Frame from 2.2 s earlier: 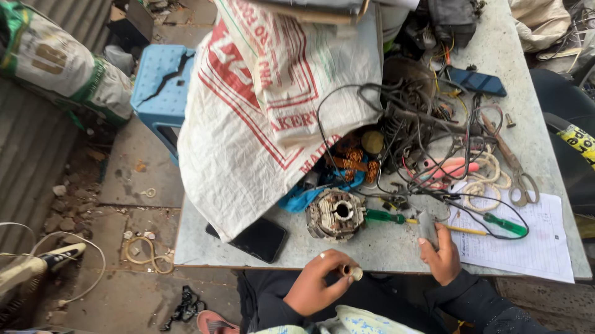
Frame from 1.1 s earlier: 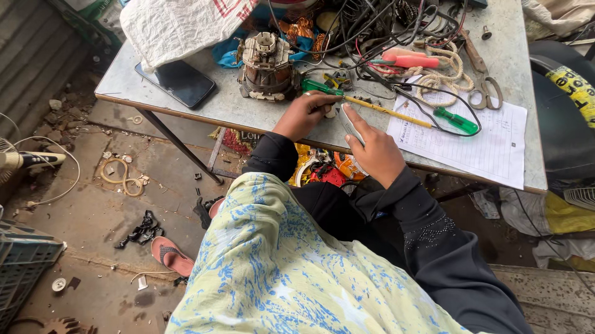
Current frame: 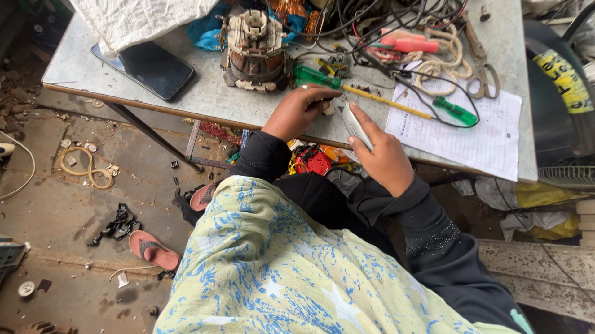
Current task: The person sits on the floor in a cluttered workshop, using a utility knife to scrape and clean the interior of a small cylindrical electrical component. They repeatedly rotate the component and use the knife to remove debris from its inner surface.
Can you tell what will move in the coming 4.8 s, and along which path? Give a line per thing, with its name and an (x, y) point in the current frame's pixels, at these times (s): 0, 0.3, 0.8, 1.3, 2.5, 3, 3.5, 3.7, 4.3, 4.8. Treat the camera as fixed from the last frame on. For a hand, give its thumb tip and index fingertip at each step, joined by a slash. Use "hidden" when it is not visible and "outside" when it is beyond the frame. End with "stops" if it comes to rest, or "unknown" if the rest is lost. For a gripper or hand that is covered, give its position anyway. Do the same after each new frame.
grey utility knife: (355, 126) (347, 126) (344, 132) (352, 146) (350, 139) (354, 147) (354, 136) (346, 155) (325, 206) (333, 187)
small cream cylindrical component: (328, 108) (327, 110) (327, 113) (329, 114) (325, 114) (330, 113) (332, 110) (321, 129) (295, 179) (233, 201)
left hand: (326, 106)/(338, 91) (323, 110)/(338, 94) (328, 115)/(341, 103) (327, 111)/(338, 99) (329, 124)/(331, 105) (329, 123)/(334, 96) (333, 123)/(337, 102) (321, 139)/(328, 118) (292, 188)/(299, 166) (226, 212)/(227, 185)
right hand: (348, 141)/(347, 103) (342, 137)/(342, 100) (341, 145)/(341, 107) (345, 158)/(349, 121) (345, 151)/(338, 115) (346, 157)/(347, 122) (344, 147)/(351, 112) (337, 169)/(343, 129) (316, 225)/(310, 189) (334, 217)/(339, 185)

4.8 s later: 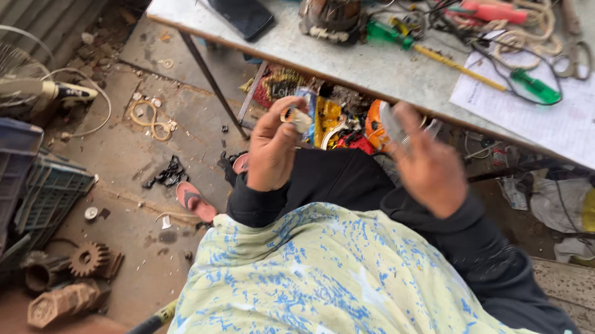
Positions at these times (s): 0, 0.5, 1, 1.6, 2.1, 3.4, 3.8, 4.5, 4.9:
grey utility knife: (394, 127) (447, 87) stops
small cream cylindrical component: (297, 119) (359, 155) (390, 180) (390, 174) (392, 173) (391, 171) (391, 173) (389, 170) (386, 174)
left hand: (289, 126)/(293, 103) (352, 165)/(356, 138) (387, 191)/(389, 171) (383, 183)/(391, 161) (388, 184)/(395, 159) (389, 181)/(391, 160) (389, 183)/(394, 164) (386, 182)/(388, 160) (384, 183)/(387, 161)
right hand: (392, 152)/(406, 114) (440, 94)/(452, 72) (401, 186)/(408, 181) (419, 174)/(427, 168) (406, 176)/(411, 170) (401, 174)/(409, 170) (402, 177)/(410, 174) (405, 176)/(408, 167) (399, 178)/(407, 174)

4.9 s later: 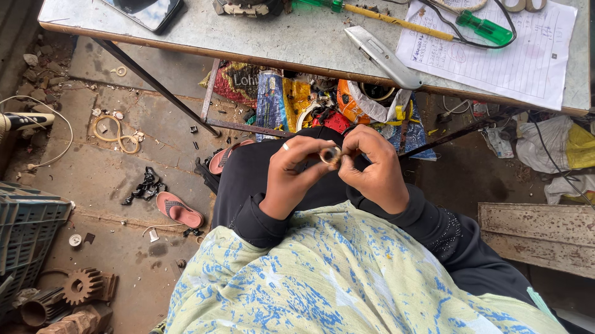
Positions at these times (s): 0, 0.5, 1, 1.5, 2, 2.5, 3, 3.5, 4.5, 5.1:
grey utility knife: (384, 58) (384, 58) (384, 58) (384, 58) (384, 58) (364, 52) (387, 70) (354, 77) (348, 79) (346, 82)
small cream cylindrical component: (330, 156) (320, 143) (329, 150) (328, 145) (305, 133) (295, 103) (306, 45) (325, 49) (328, 53) (329, 54)
left hand: (330, 165)/(327, 143) (317, 154)/(319, 124) (325, 154)/(328, 134) (331, 159)/(328, 131) (297, 139)/(305, 119) (294, 113)/(292, 88) (316, 54)/(322, 30) (322, 53)/(333, 26) (325, 65)/(327, 43) (323, 64)/(327, 42)
right hand: (345, 158)/(350, 152) (355, 147)/(353, 141) (343, 146)/(341, 138) (341, 148)/(345, 136) (364, 109)/(371, 97) (361, 87)/(363, 49) (389, 81)/(386, 46) (355, 94)/(357, 57) (351, 101)/(353, 62) (348, 105)/(353, 70)

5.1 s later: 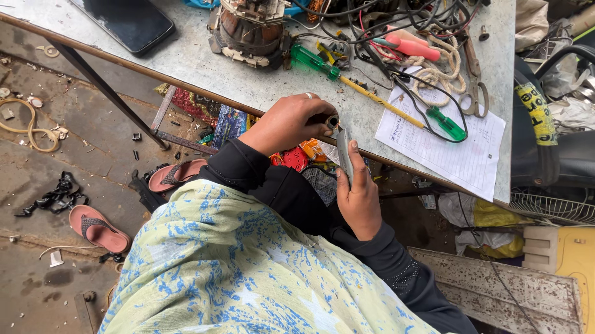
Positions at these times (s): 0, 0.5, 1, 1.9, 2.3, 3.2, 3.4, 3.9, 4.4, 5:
grey utility knife: (345, 154) (347, 159) (319, 218) (337, 241) (351, 131) (387, 131) stops
small cream cylindrical component: (333, 123) (329, 127) (290, 191) (287, 221) (280, 219) (321, 224) (326, 231) (333, 243) (334, 246) (320, 229)
left hand: (326, 131)/(333, 112) (330, 136)/(334, 119) (281, 194)/(300, 172) (290, 232)/(290, 206) (278, 225)/(282, 204) (316, 235)/(323, 209) (323, 242)/(329, 216) (328, 250)/(339, 230) (328, 248)/(344, 245) (313, 236)/(323, 214)
right hand: (340, 171)/(354, 145) (341, 176)/(356, 144) (315, 239)/(322, 202) (333, 263)/(343, 217) (357, 148)/(358, 127) (336, 231)/(338, 224) (338, 233)/(342, 229) (344, 237)/(347, 233) (343, 240)/(345, 235) (348, 247)/(352, 241)

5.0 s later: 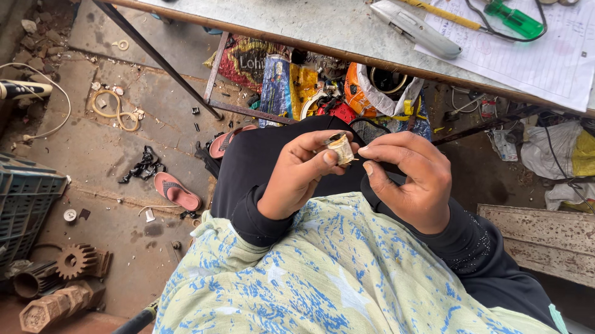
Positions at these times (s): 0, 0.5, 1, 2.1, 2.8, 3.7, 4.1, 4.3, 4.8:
small cream cylindrical component: (340, 149) (343, 155) (344, 169) (344, 166) (339, 159) (344, 167) (342, 163) stops
left hand: (331, 155)/(344, 135) (344, 169)/(342, 140) (344, 179)/(339, 156) (341, 177)/(344, 153) (335, 167)/(337, 146) (342, 184)/(343, 159) (340, 179)/(341, 154) stops
right hand: (368, 161)/(370, 150) (359, 167)/(365, 155) (356, 178)/(365, 172) (364, 164)/(364, 156) (360, 167)/(360, 160) (355, 165)/(359, 157) (361, 175)/(359, 161) stops

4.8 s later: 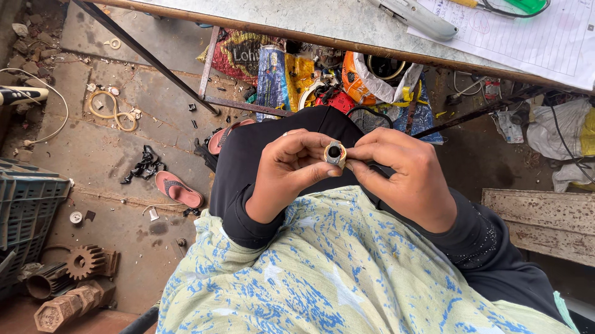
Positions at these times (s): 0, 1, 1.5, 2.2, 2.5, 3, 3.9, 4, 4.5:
small cream cylindrical component: (335, 154) (336, 158) (334, 151) (342, 154) (328, 144) (323, 150) stops
left hand: (333, 170)/(332, 145) (335, 172)/(333, 148) (328, 163)/(333, 138) (346, 172)/(353, 150) (325, 155)/(338, 134) (320, 156)/(327, 141) (321, 153)/(323, 145) (320, 153)/(321, 146) (326, 155)/(321, 149)
right hand: (353, 164)/(352, 152) (341, 165)/(354, 155) (352, 159)/(356, 147) (367, 146)/(376, 140) (391, 129)/(389, 126) (347, 164)/(344, 154) (342, 164)/(343, 155) stops

